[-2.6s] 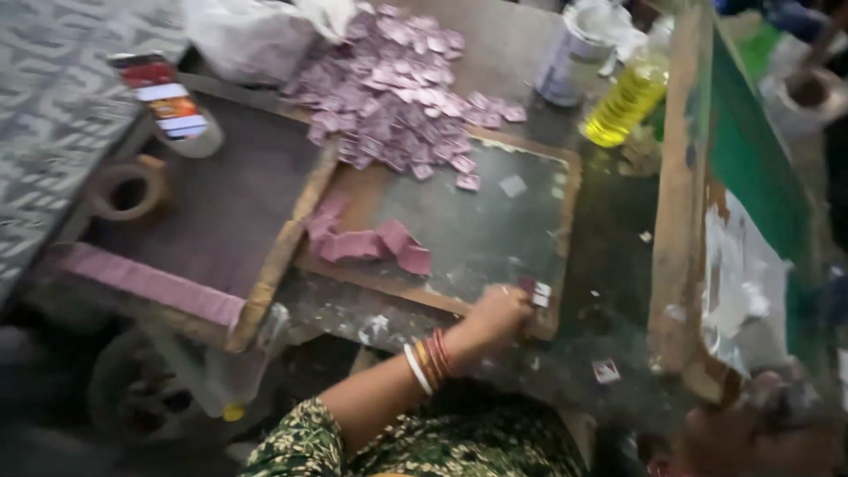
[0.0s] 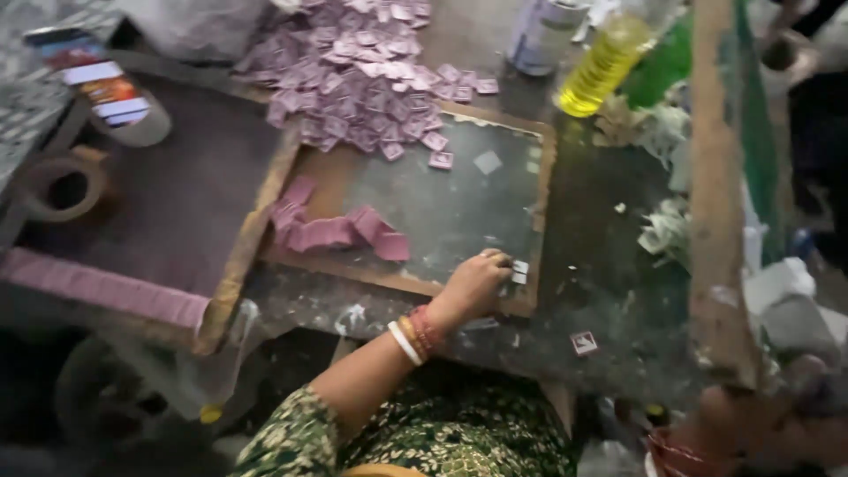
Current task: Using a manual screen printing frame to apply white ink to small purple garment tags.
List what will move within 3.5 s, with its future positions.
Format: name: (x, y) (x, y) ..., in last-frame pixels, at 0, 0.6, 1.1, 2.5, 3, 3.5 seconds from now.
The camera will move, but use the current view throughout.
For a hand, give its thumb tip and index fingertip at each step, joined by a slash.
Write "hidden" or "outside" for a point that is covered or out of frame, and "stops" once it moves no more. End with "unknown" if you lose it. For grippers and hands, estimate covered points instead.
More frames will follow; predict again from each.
wooden screen printing frame with green mesh: (735, 199) (624, 227) (611, 237) hidden hidden (616, 238)
small ink squeegee: hidden (531, 302) (499, 294) hidden hidden (529, 296)
left hand: (503, 291)/(511, 282) (474, 317)/(461, 311) (457, 328)/(439, 309) (461, 278)/(464, 271) (505, 283)/(510, 280) (476, 321)/(460, 318)
right hand: (794, 440)/(773, 424) (538, 302)/(538, 286) (503, 313)/(492, 294) unknown

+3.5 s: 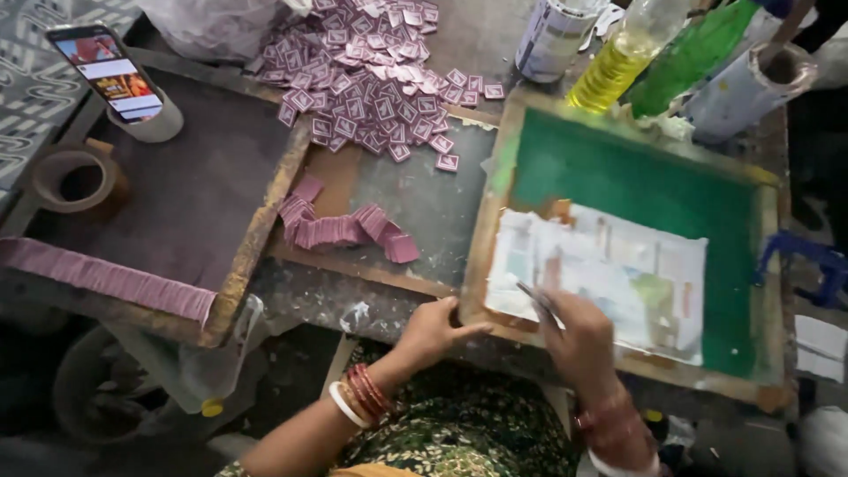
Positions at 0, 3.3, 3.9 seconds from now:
small ink squeegee: (541, 305) hidden (519, 305)
left hand: (487, 327)/(470, 324) (506, 306)/(507, 305) (473, 333)/(455, 305)

